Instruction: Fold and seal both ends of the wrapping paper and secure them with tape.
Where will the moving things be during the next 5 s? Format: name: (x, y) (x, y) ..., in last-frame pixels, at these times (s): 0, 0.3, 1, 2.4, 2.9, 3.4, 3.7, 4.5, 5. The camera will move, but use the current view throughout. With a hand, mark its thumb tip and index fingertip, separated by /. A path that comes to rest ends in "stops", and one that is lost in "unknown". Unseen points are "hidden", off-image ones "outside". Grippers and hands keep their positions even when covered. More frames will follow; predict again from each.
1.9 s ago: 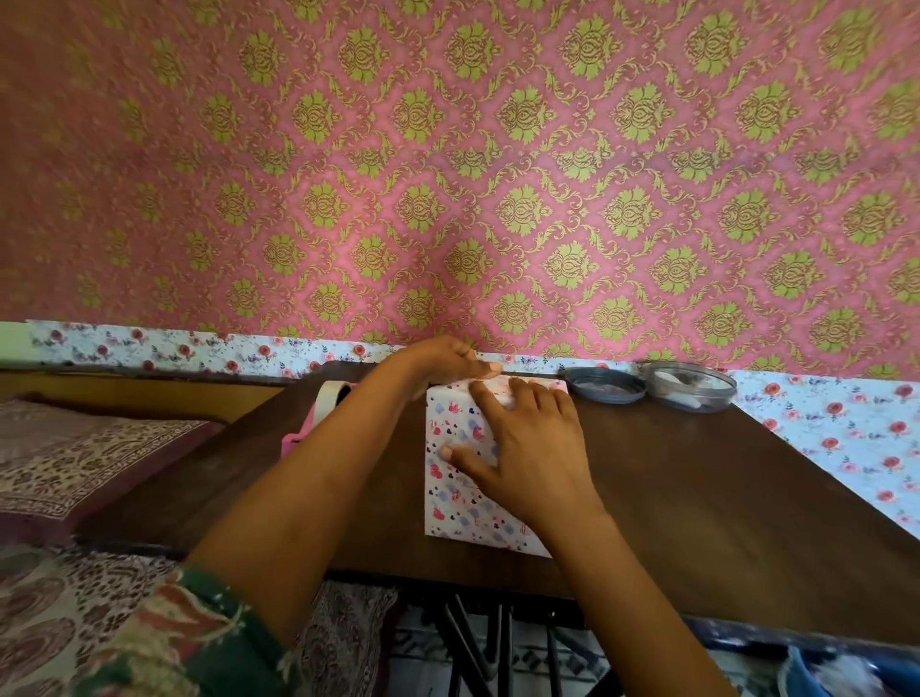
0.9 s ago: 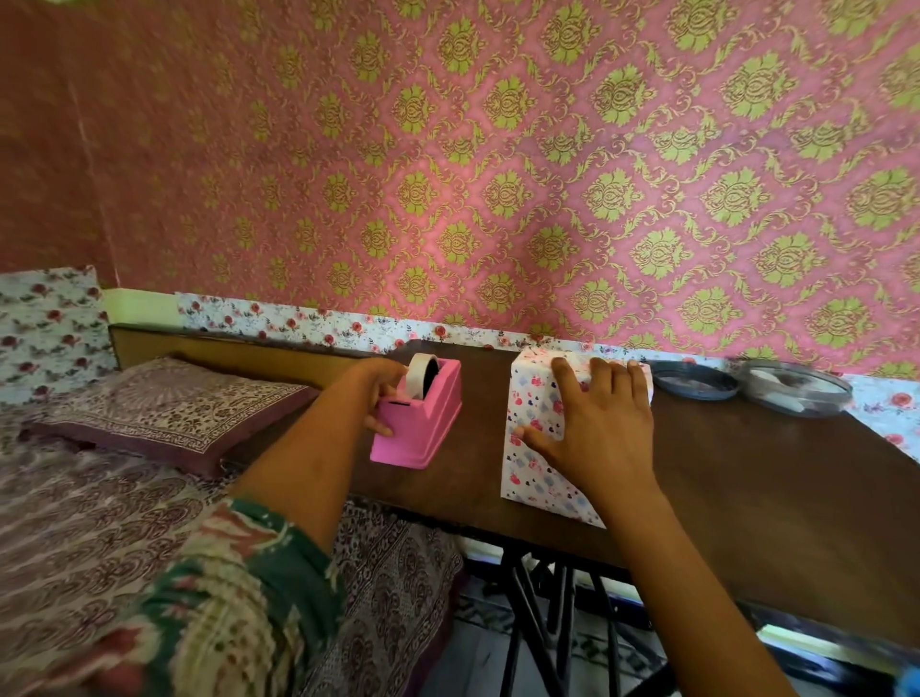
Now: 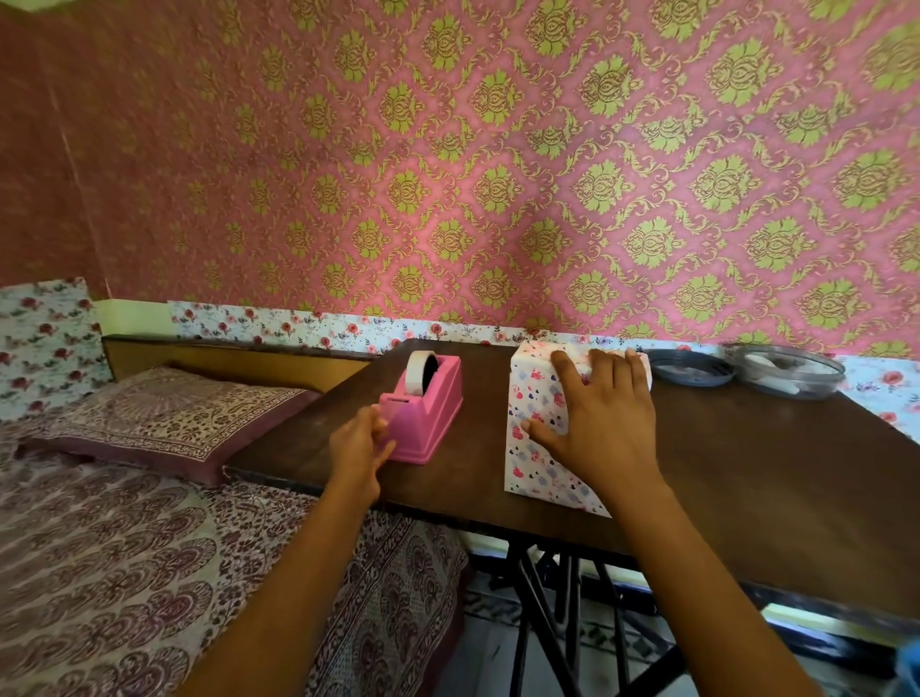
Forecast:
strip of clear tape: (388, 410) (391, 420) (389, 356) (606, 349) hidden hidden hidden hidden hidden
left hand: (381, 411)/(387, 415) (385, 422)/(385, 436) (381, 364)/(379, 384) (597, 349)/(576, 356) (588, 351)/(566, 353) (567, 345)/(521, 343) (540, 339)/(521, 346) (530, 336)/(537, 341) (566, 344)/(531, 359)
right hand: (524, 424)/(563, 359) (524, 420)/(561, 354) (524, 403)/(552, 334) (623, 355)/(622, 353) (595, 342)/(608, 359) (597, 340)/(619, 344) (606, 339)/(620, 347) (632, 345)/(623, 354) (603, 343)/(602, 380)

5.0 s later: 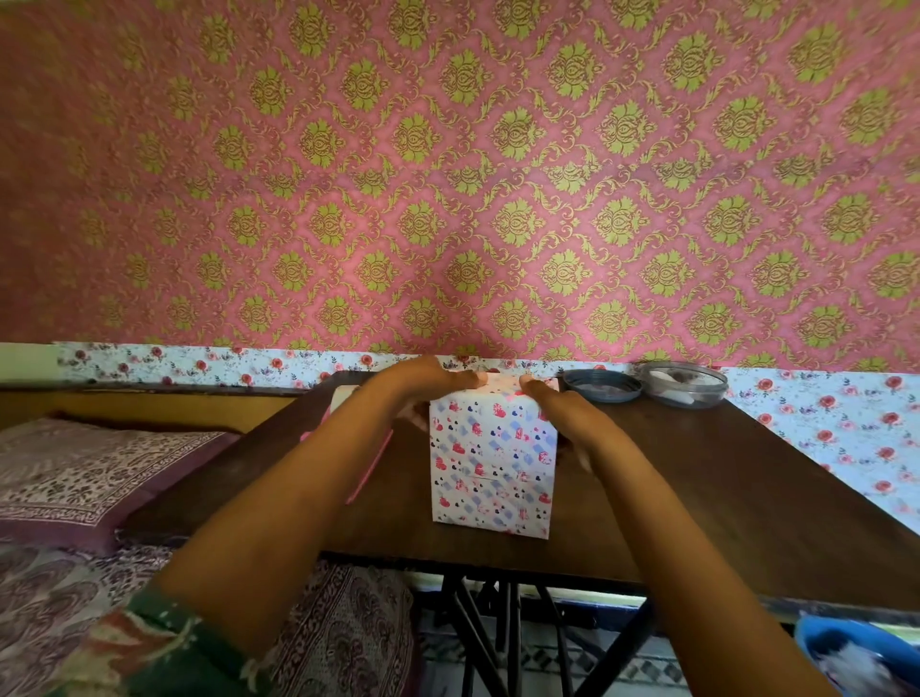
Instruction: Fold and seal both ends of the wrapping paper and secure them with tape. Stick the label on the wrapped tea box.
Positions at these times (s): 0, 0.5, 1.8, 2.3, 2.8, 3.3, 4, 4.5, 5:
box wrapped in heart-patterned paper: (493, 456) (493, 467) (493, 456) (486, 463) (471, 455) stops
clear round plastic container: (683, 385) (683, 385) (683, 385) (683, 385) (683, 385) (683, 385) (699, 394) (712, 421) (714, 421)
left hand: (484, 373)/(454, 388) (455, 481)/(454, 470) (442, 439)/(444, 421) (463, 441)/(459, 423) (554, 383)/(558, 383) (683, 398)/(681, 397) (694, 408)/(700, 393) (671, 392)/(690, 399) (686, 414)/(691, 409)
right hand: (516, 370)/(520, 404) (522, 488)/(538, 446) (482, 451)/(485, 414) (524, 449)/(528, 436) (623, 430)/(628, 415) (727, 446)/(748, 427) (732, 445)/(753, 434) (733, 439)/(755, 414) (734, 440)/(751, 414)

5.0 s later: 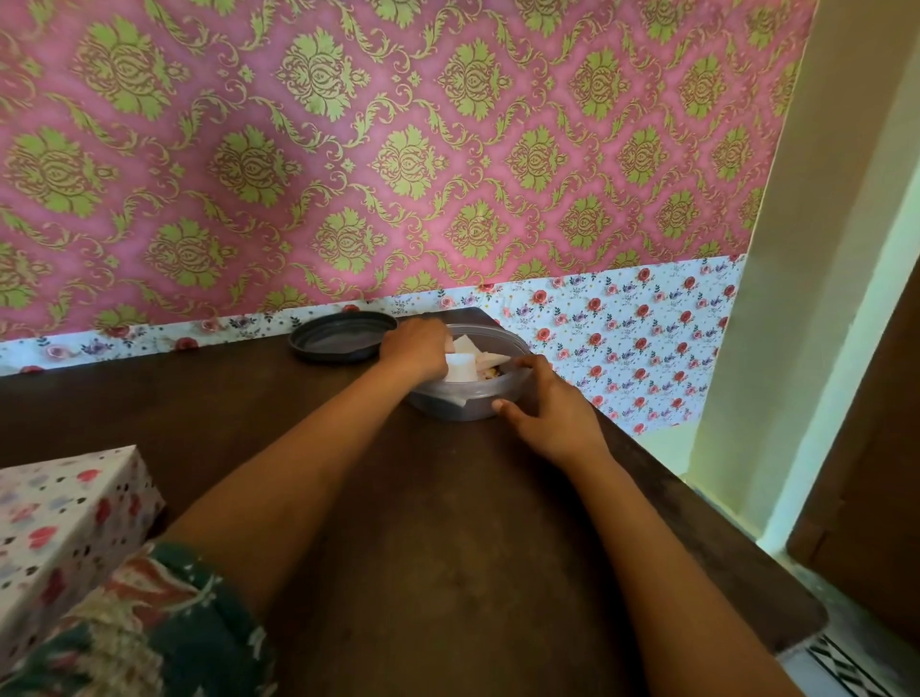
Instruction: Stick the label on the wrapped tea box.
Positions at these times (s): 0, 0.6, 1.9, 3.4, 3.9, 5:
white label with red-orange border: (460, 366) (400, 340) (269, 600) (279, 660) (221, 582) outside
white label backing paper: hidden hidden hidden hidden (304, 591) (219, 671)
left hand: (440, 365)/(448, 356) (371, 356)/(383, 345) (289, 659)/(287, 615) (281, 655)/(298, 627) (179, 576)/(191, 576) outside
right hand: (493, 398)/(513, 354) (492, 359)/(486, 366) (316, 614)/(292, 597) (301, 612)/(272, 656) (389, 542)/(372, 548) (318, 566)/(332, 609)

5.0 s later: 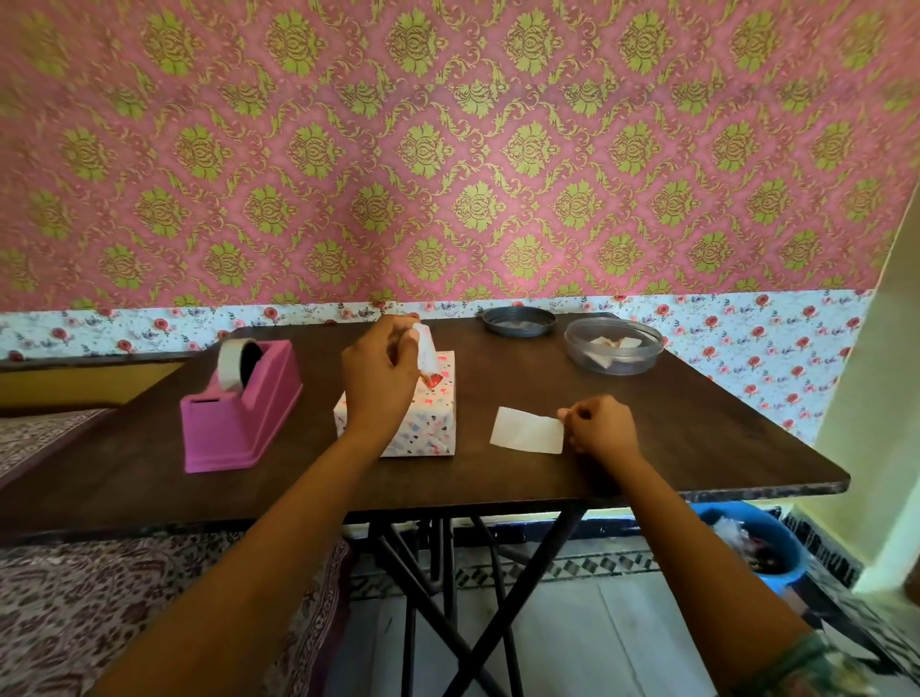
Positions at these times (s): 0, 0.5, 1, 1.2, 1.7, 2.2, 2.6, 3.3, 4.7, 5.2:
white label with red-orange border: (425, 354) (411, 344) (406, 315) (398, 326) (396, 326) (392, 310) (395, 333) (398, 349) (386, 355) (404, 357)
white label backing paper: (528, 431) (503, 428) stops
left hand: (406, 328)/(411, 318) (400, 320)/(404, 312) (402, 303)/(411, 326) (395, 325)/(414, 318) (382, 329)/(388, 314) (379, 315)/(375, 311) (383, 343)/(382, 340) (386, 351)/(388, 351) (383, 351)/(370, 357) (390, 353)/(374, 357)
right hand: (559, 407)/(564, 428) (559, 381)/(553, 388) (433, 290)/(416, 318) (421, 325)/(414, 327) (432, 334)/(428, 331) (424, 322)/(429, 317) (422, 348)/(427, 345) (427, 355)/(432, 353) (386, 348)/(429, 366) (415, 354)/(446, 369)

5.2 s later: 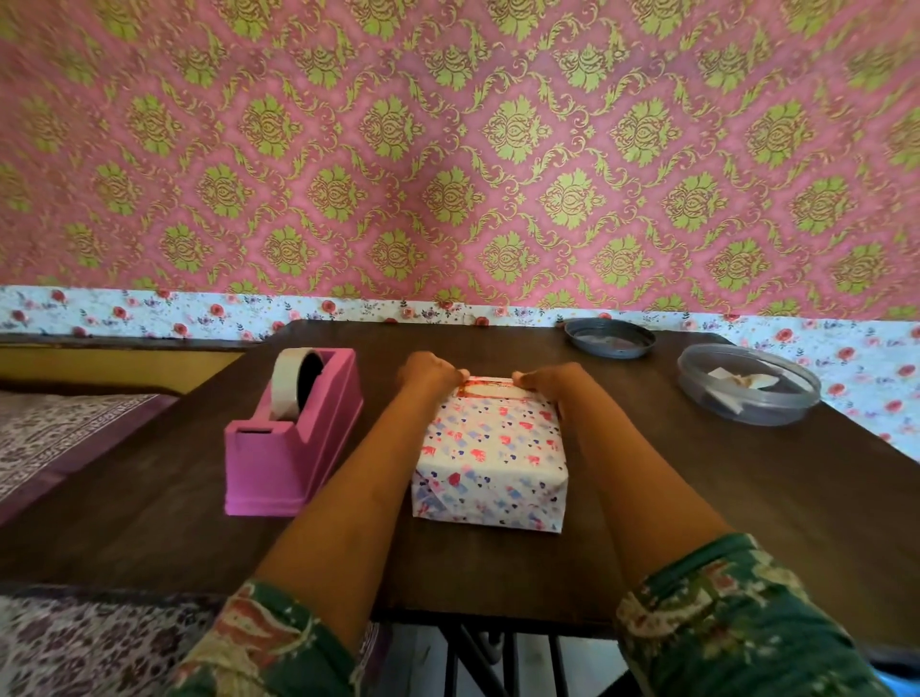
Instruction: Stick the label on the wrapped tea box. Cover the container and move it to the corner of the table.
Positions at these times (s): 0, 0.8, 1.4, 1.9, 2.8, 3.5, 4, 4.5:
box wrapped in heart-patterned paper: (490, 454) (490, 454) (490, 454) (486, 451) (485, 447) (453, 428) stops
left hand: (468, 373)/(447, 374) (463, 373)/(454, 376) (516, 373)/(461, 362) (463, 392)/(444, 375) (451, 389)/(441, 373) (627, 368)/(630, 364) (646, 387)/(623, 346) (636, 371)/(626, 337)
right hand: (500, 378)/(533, 396) (525, 401)/(531, 388) (528, 400)/(535, 402) (533, 399)/(533, 414) (548, 391)/(532, 412) (737, 395)/(749, 376) (775, 404)/(819, 369) (766, 425)/(799, 374)

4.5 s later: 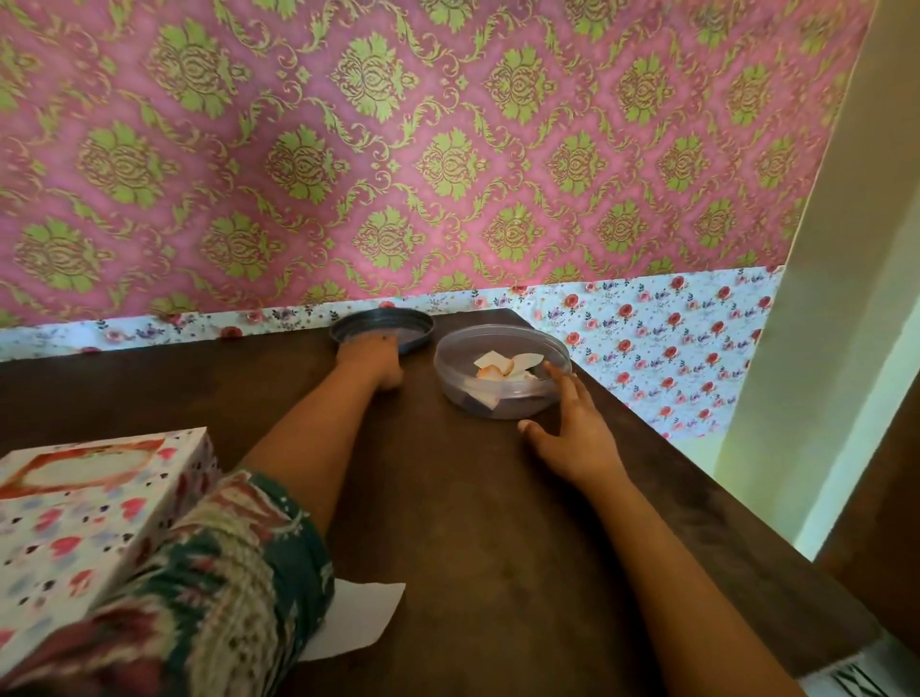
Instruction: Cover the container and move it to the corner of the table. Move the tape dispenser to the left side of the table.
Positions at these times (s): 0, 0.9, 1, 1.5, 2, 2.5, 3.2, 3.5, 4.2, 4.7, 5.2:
clear round plastic container: (502, 372) (496, 388) (501, 391) (493, 394) (490, 394) (490, 397) (491, 397) (496, 392) (479, 343) (473, 325) (458, 318)
round grey plastic lid: (382, 329) (448, 334) (450, 347) (491, 351) (492, 356) (493, 360) (493, 359) (497, 360) (476, 312) (471, 299) (459, 290)
left hand: (398, 371)/(389, 330) (386, 310)/(392, 307) (389, 323)/(393, 323) (467, 336)/(430, 336) (468, 353)/(439, 336) (467, 346)/(445, 327) (441, 326)/(425, 327) (471, 409)/(475, 360) (439, 347)/(459, 310) (446, 337)/(457, 296) (415, 294)/(415, 255)
right hand: (518, 419)/(546, 352) (542, 400)/(566, 356) (550, 390)/(572, 359) (545, 377)/(555, 364) (558, 332)/(562, 361) (542, 349)/(553, 362) (575, 330)/(578, 359) (527, 416)/(535, 357) (501, 341)/(505, 309) (483, 335)/(496, 297) (489, 309)/(502, 281)

